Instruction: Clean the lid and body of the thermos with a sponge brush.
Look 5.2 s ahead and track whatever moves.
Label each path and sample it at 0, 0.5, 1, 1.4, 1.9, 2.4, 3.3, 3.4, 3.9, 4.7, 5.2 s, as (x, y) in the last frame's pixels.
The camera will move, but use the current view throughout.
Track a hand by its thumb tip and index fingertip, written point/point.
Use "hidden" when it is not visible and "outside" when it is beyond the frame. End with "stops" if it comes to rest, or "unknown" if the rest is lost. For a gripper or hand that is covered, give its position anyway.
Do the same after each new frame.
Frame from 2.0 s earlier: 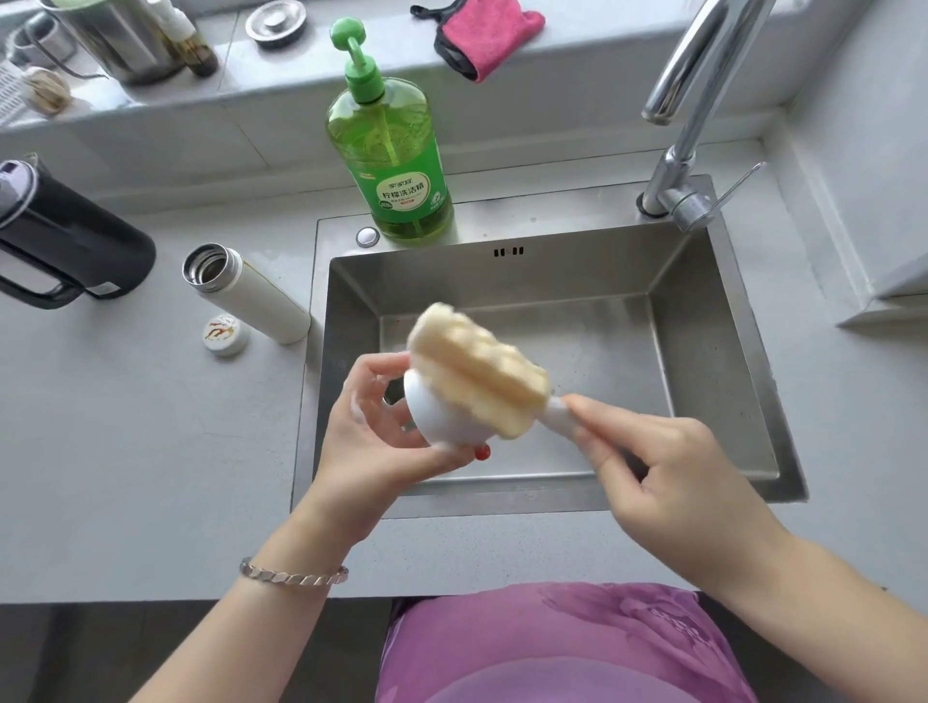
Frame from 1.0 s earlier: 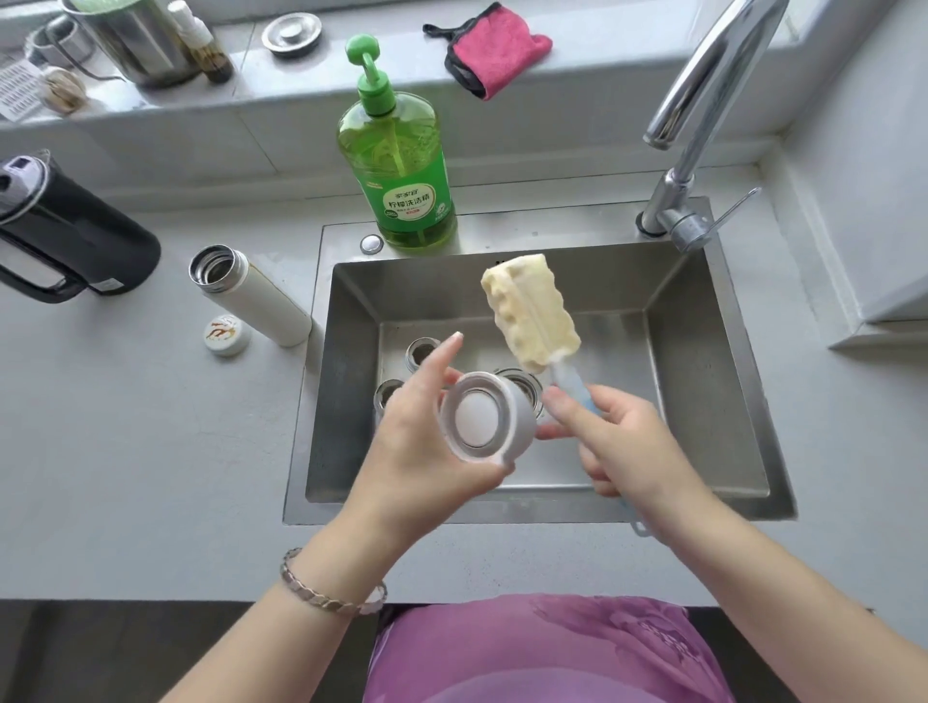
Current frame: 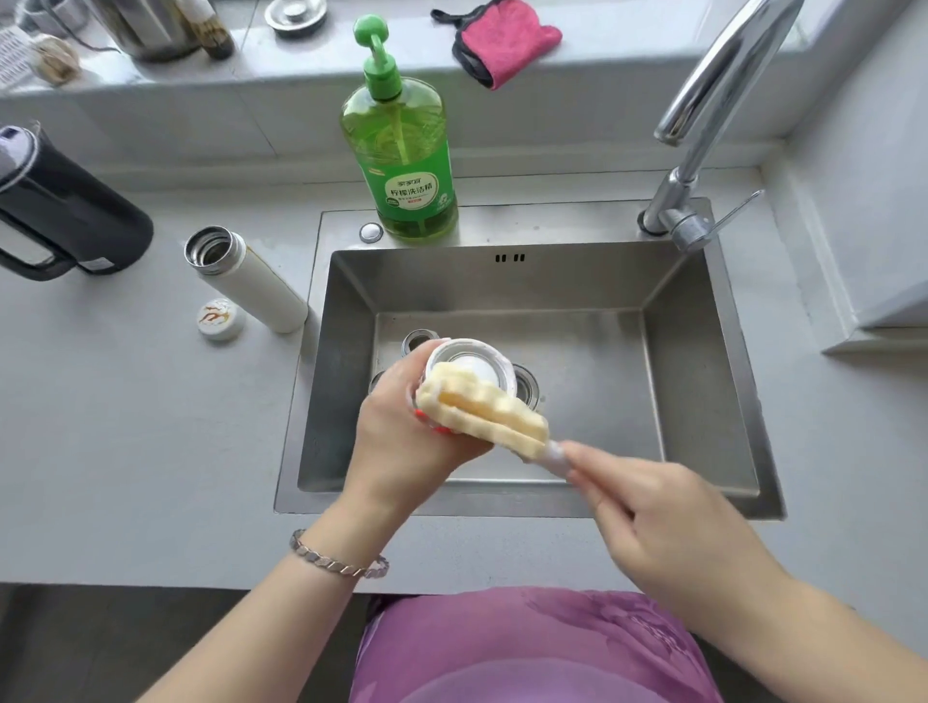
yellow sponge brush with blue handle: (486, 412) (527, 384) (525, 380) (533, 396) (528, 379) (521, 423) (535, 419) (542, 441) (526, 372) (508, 348) (498, 385)
white domed lid with red loop: (471, 370) (450, 375) (486, 411) (459, 385) (489, 407) (463, 373) (442, 386) (443, 384) (460, 381) (458, 394) (448, 401)
left hand: (506, 428)/(480, 353) (497, 417)/(464, 337) (533, 443)/(506, 360) (510, 434)/(477, 345) (525, 450)/(501, 356) (488, 436)/(470, 337) (496, 430)/(450, 332) (488, 419)/(448, 351) (506, 422)/(455, 346) (499, 422)/(465, 350) (496, 423)/(452, 365)
right hand: (567, 475)/(546, 432) (599, 439)/(577, 412) (598, 432)/(577, 397) (600, 452)/(577, 423) (589, 432)/(559, 410) (611, 464)/(587, 442) (602, 477)/(575, 453) (605, 490)/(576, 472) (562, 432)/(532, 423) (570, 411)/(551, 389) (559, 450)/(539, 416)

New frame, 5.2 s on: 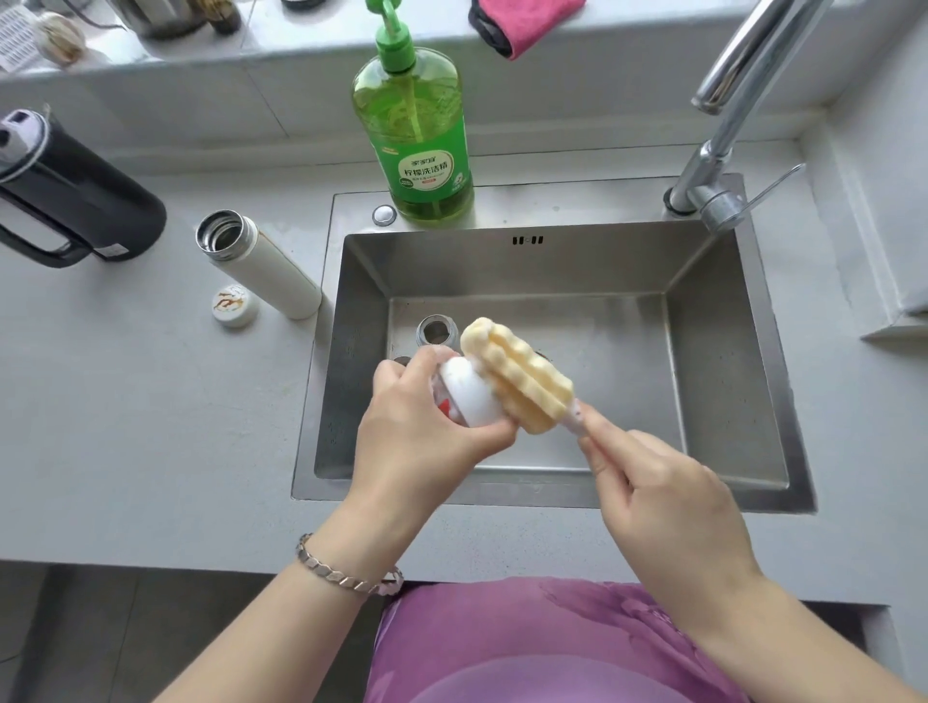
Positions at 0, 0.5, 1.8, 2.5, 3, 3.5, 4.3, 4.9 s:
yellow sponge brush with blue handle: (519, 375) (533, 333) (459, 303) (503, 242) (554, 328) (572, 310) (529, 353) (506, 363)
white domed lid with red loop: (467, 391) (469, 381) (395, 365) stops
tall white thermos body: (262, 267) (262, 267) (246, 239) (370, 277) (514, 364) (526, 347) (503, 373) (501, 374)
left hand: (516, 415)/(471, 353) (495, 400)/(460, 350) (267, 278)/(234, 228) (381, 341)/(365, 315) (511, 404)/(463, 398) (501, 370)/(473, 369) (494, 402)/(471, 397) (482, 388)/(452, 401)
right hand: (584, 444)/(562, 408) (581, 377)/(563, 358) (501, 338)/(482, 332) (556, 327)/(528, 290) (609, 408)/(583, 369) (628, 392)/(609, 347) (598, 432)/(567, 387) (572, 461)/(548, 410)

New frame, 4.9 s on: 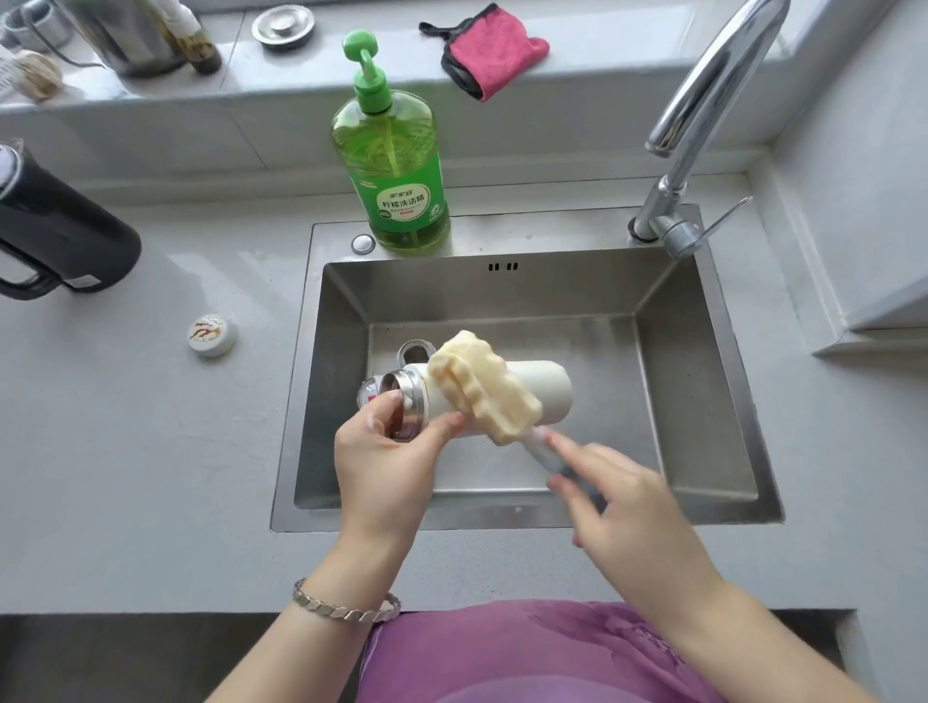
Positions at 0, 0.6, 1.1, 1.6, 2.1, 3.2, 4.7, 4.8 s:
yellow sponge brush with blue handle: (484, 387) (478, 380) (513, 365) (598, 344) (566, 369) (540, 368) (603, 326) (563, 348)
tall white thermos body: (478, 399) (504, 368) (477, 378) (497, 395) (535, 450) (490, 405) (501, 410) (521, 440)
left hand: (461, 412)/(432, 426) (436, 387)/(449, 380) (437, 379)/(449, 377) (441, 393)/(455, 387) (474, 441)/(473, 428) (476, 436)/(477, 422) (443, 402)/(446, 405) (457, 417)/(463, 423)
right hand: (550, 480)/(525, 431) (564, 465)/(525, 414) (579, 454)/(546, 400) (619, 422)/(629, 376) (578, 521)/(574, 441) (591, 439)/(561, 398) (604, 440)/(634, 352) (577, 499)/(594, 378)

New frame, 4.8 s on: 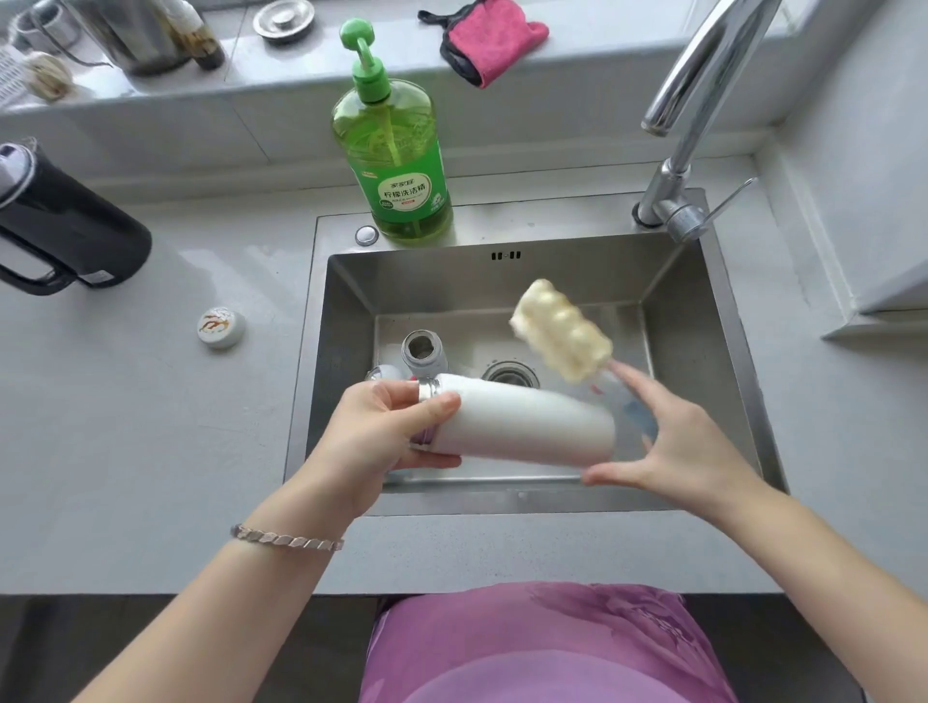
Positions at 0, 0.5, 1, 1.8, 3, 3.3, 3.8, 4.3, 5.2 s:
yellow sponge brush with blue handle: (561, 332) (545, 354) (535, 347) (568, 325) (614, 318) (596, 309) (523, 289) (505, 361) (523, 366)
tall white thermos body: (519, 423) (536, 441) (486, 391) (476, 370) (493, 387) (515, 414) (509, 415) (461, 400) (469, 390)
left hand: (455, 400)/(461, 406) (472, 429)/(480, 418) (439, 395)/(453, 402) (412, 372)/(435, 375) (418, 386)/(436, 396) (434, 408)/(453, 417) (531, 455)/(513, 380) (499, 431)/(473, 363) (495, 423)/(471, 357)
right hand: (576, 481)/(593, 362) (583, 506)/(568, 422) (591, 417)/(560, 376) (613, 399)/(586, 357) (610, 386)/(610, 377) (554, 403)/(569, 390) (543, 384)/(546, 342) (567, 440)/(535, 396) (576, 455)/(540, 406)

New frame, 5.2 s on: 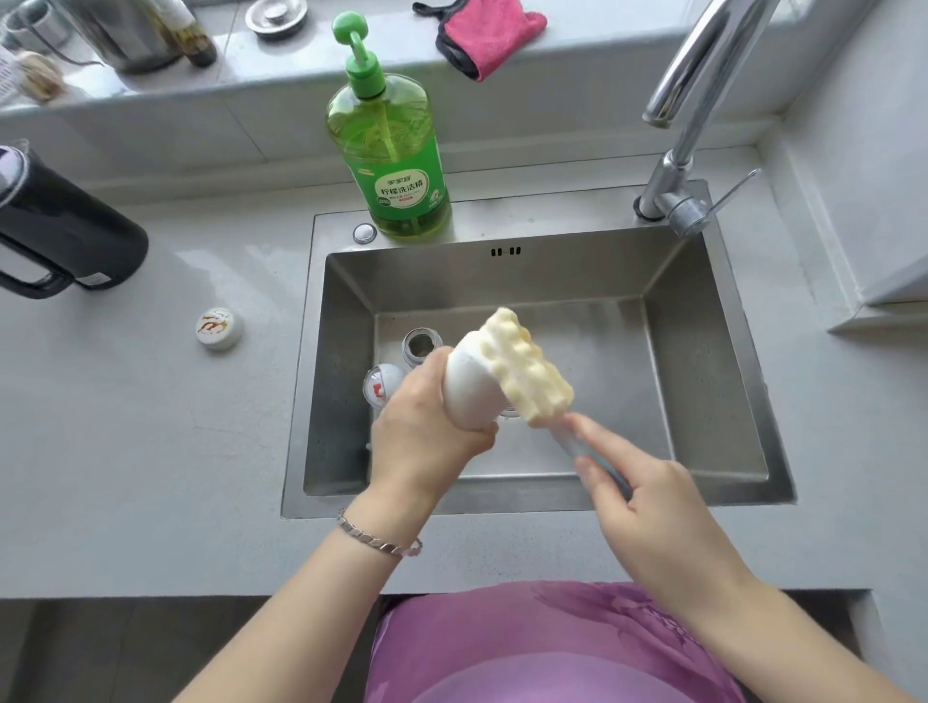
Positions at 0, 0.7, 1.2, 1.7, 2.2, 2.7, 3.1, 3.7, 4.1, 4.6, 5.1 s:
yellow sponge brush with blue handle: (523, 367) (545, 363) (518, 359) (544, 335) (616, 309) (541, 341) (530, 336) (530, 341) (543, 337) (571, 384) (548, 398)
tall white thermos body: (470, 390) (480, 413) (468, 395) (487, 431) (504, 367) (460, 405) (470, 415) (471, 391) (471, 402) (459, 410) (447, 422)
left hand: (496, 424)/(471, 357) (495, 444)/(483, 369) (491, 424)/(472, 348) (482, 473)/(519, 400) (486, 342)/(473, 357) (518, 395)/(485, 357) (513, 436)/(497, 377) (494, 425)/(483, 345) (464, 446)/(474, 355) (456, 451)/(472, 363) (431, 439)/(469, 372)
right hand: (579, 456)/(542, 407) (588, 437)/(561, 392) (577, 445)/(541, 398) (521, 450)/(534, 426) (536, 417)/(562, 400) (609, 411)/(588, 372) (603, 407)/(572, 368) (614, 412)/(582, 369) (621, 399)/(583, 375) (661, 452)/(625, 422) (631, 449)/(604, 410)

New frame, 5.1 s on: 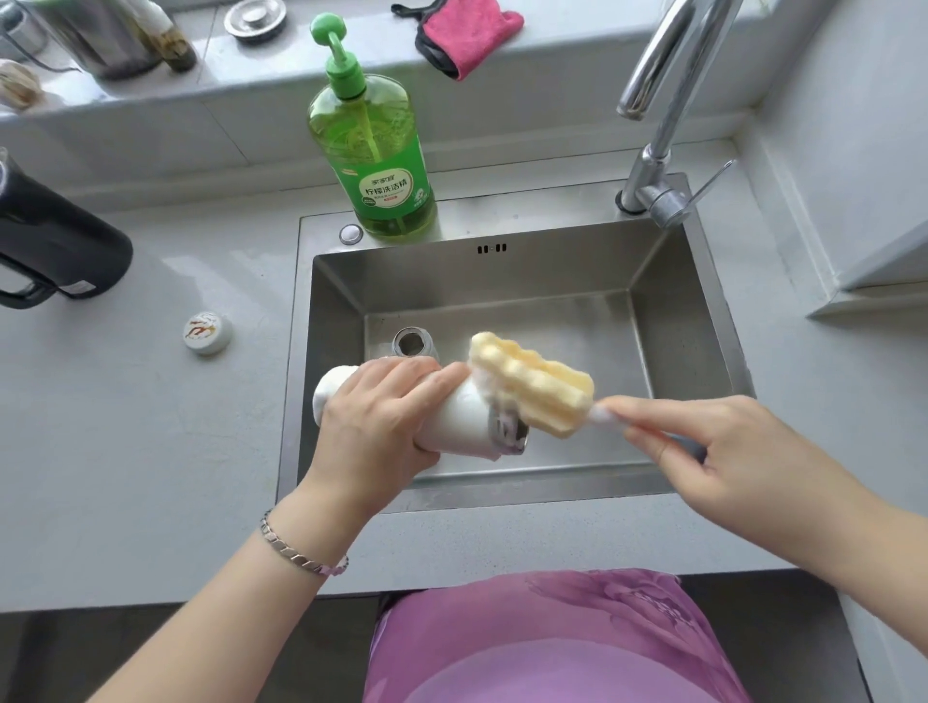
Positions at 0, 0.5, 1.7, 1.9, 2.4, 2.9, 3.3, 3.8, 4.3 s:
yellow sponge brush with blue handle: (532, 384) (545, 374) (517, 391) (536, 367) (527, 332) (518, 338) (533, 381) (529, 400) (532, 432)
tall white thermos body: (436, 415) (442, 417) (435, 427) (443, 414) (447, 383) (495, 430) (433, 419) (457, 438) (456, 445)
left hand: (421, 432)/(456, 364) (429, 434)/(461, 370) (428, 447)/(447, 376) (455, 453)/(450, 365) (505, 404)/(453, 333) (524, 489)/(513, 375) (459, 470)/(446, 374) (476, 494)/(472, 390) (475, 493)/(475, 401)
right hand: (614, 430)/(586, 393) (625, 425)/(584, 409) (608, 429)/(565, 418) (605, 412)/(574, 405) (571, 387)/(552, 368) (586, 399)/(560, 380) (625, 402)/(602, 413) (570, 378)/(562, 390) (560, 415)/(552, 420)

